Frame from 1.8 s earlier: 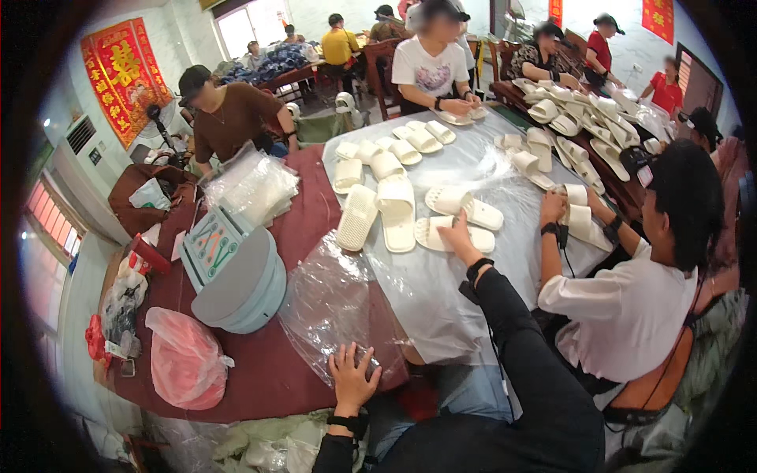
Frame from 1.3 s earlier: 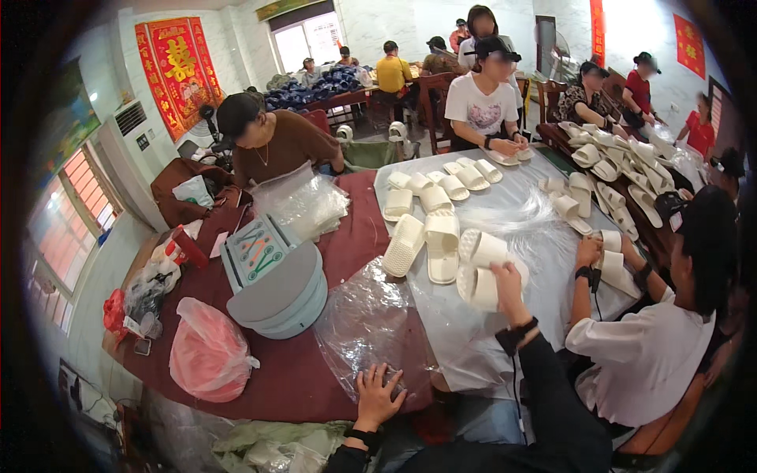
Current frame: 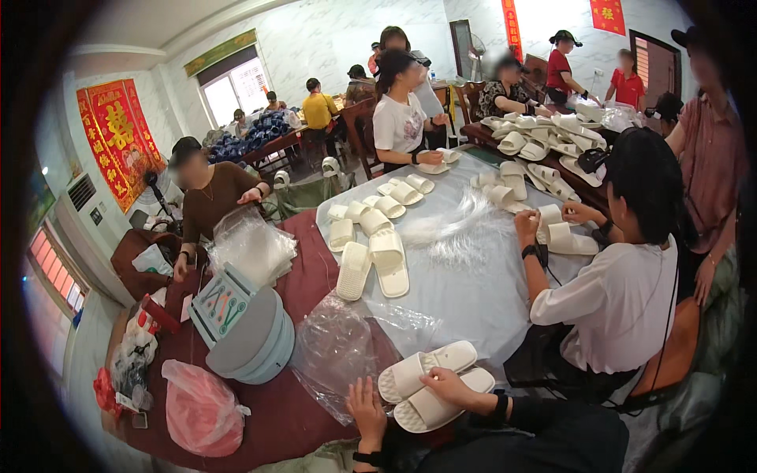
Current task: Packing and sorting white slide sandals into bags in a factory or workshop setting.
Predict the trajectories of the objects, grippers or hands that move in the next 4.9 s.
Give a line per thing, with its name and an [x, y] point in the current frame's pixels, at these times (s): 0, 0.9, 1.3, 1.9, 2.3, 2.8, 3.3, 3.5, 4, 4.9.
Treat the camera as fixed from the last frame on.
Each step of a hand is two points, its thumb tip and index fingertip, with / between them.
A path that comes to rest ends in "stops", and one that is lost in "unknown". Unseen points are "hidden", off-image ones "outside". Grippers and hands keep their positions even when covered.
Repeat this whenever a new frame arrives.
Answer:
pair of white slide sandals: [436, 385] [415, 369] [402, 364] [380, 362] [377, 369] [377, 358] [370, 360] [368, 365] [361, 360] [347, 402]
clear plastic bag: [361, 345] [373, 342] [370, 346] [361, 349] [359, 353] [365, 351] [364, 354] [364, 356] [362, 361] [342, 403]
left hand: [378, 394]/[371, 379] [389, 398]/[385, 382] [393, 400]/[383, 384] [389, 402]/[363, 387] [378, 401]/[356, 388] [384, 405]/[362, 387] [376, 403]/[358, 391] [370, 399]/[355, 391] [383, 401]/[370, 391] [407, 412]/[392, 393]
right hand: [421, 377]/[426, 384] [399, 375]/[401, 367] [393, 372]/[396, 361] [377, 369]/[375, 356] [401, 406]/[384, 379] [398, 400]/[382, 385] [409, 401]/[391, 382] [422, 403]/[402, 381] [406, 380]/[396, 364] [404, 383]/[388, 366]

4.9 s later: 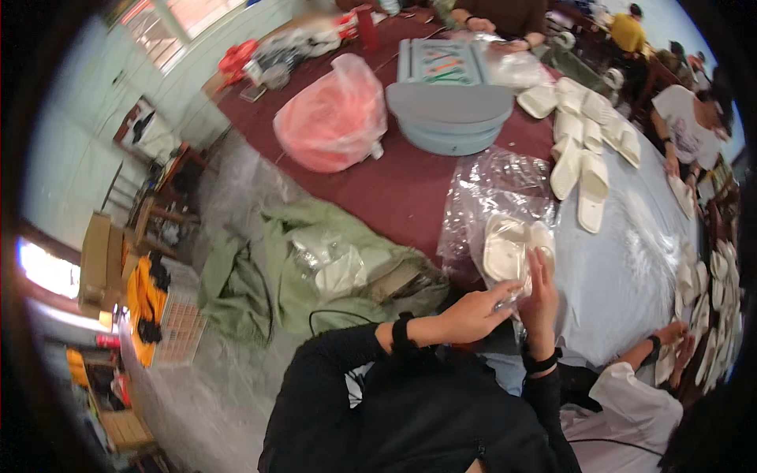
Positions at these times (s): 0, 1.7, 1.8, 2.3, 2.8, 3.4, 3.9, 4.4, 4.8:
pair of white slide sandals: [518, 254] [357, 276] [354, 276] [340, 274] [352, 271] stops
clear plastic bag: [516, 251] [355, 280] [353, 279] [339, 278] [346, 271] stops
pair of white slide sandals: [581, 181] [581, 181] [581, 181] [581, 181] [587, 184] [601, 197] stops
left hand: [509, 308]/[518, 282] [360, 340]/[371, 325] [359, 330]/[368, 316] [356, 318]/[350, 311] [387, 314]/[382, 305] [493, 230]/[497, 226] [526, 212]/[534, 210] [500, 209]/[503, 201] [496, 236]/[500, 237]
right hand: [523, 283]/[537, 259] [367, 314]/[363, 315] [368, 314]/[364, 315] [401, 308]/[400, 301] [560, 223]/[573, 210] [549, 253]/[569, 245] [443, 304]/[443, 275] [423, 294]/[422, 269] [472, 277]/[468, 284]

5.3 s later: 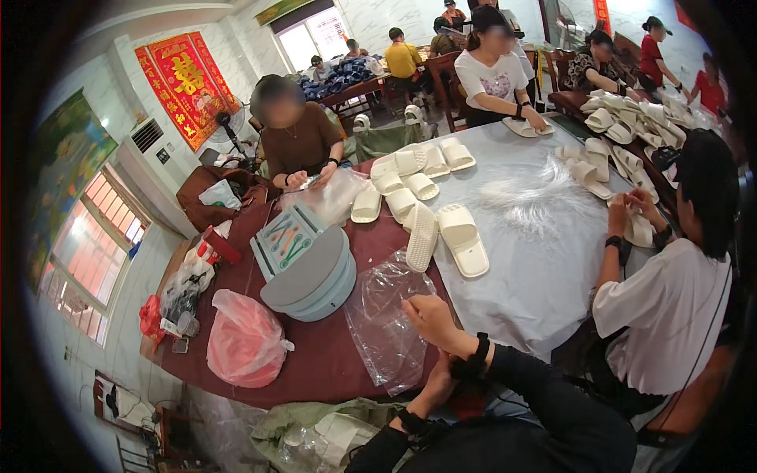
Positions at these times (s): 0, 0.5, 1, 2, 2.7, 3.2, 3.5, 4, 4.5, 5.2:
pair of white slide sandals: [444, 238] [444, 238] [440, 239] [450, 232] [439, 258] [463, 287] [461, 290] [465, 278] [486, 365] [483, 341]
clear plastic bag: [388, 319] [389, 315] [387, 308] [390, 304] [388, 311] [385, 308] [379, 318] [380, 310] [399, 306] [404, 303]
left hand: [467, 365]/[461, 342] [438, 354]/[434, 341] [432, 356]/[426, 342] [433, 356]/[427, 342] [430, 356]/[424, 342] [434, 364]/[425, 339] [403, 381]/[411, 351] [382, 349]/[386, 347] [429, 350]/[433, 329] [437, 345]/[437, 320]
right hand: [406, 303]/[409, 310] [427, 291]/[428, 280] [414, 283]/[413, 261] [453, 246]/[467, 232] [468, 286]/[454, 275] [504, 307]/[494, 300] [479, 305]/[481, 279] [470, 273]/[466, 264] [505, 366]/[493, 357] [477, 348]/[469, 331]

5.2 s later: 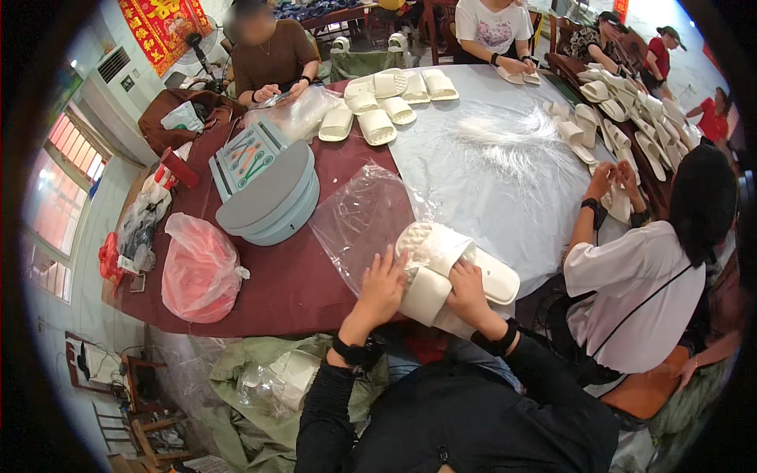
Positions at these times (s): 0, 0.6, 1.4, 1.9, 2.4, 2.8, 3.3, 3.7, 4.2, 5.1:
pair of white slide sandals: [453, 278] [403, 247] [382, 264] [241, 328] [282, 395] [291, 387] stops
clear plastic bag: [373, 227] [398, 254] [383, 261] [248, 324] [284, 396] [291, 387] stops
green woven sack: [278, 400] [278, 400] [295, 385] [298, 405] [313, 406] [296, 395] [292, 385] [305, 372] [329, 376] [293, 380]
left hand: [403, 278]/[404, 250] [448, 291]/[457, 265] [275, 401]/[268, 416] [313, 456]/[310, 459] [328, 469]/[310, 467] [311, 466]/[296, 463] [255, 334]/[258, 337] [303, 284]/[303, 284] [342, 312]/[341, 308] [267, 425]/[284, 428]
right hand: [445, 286]/[437, 266] [428, 296]/[425, 266] [409, 239]/[398, 232] [308, 375]/[289, 383] [327, 420]/[317, 412] [343, 372]/[333, 360] [373, 368]/[377, 360] [354, 389]/[366, 389] [385, 403]/[400, 414] [379, 411]/[396, 401]

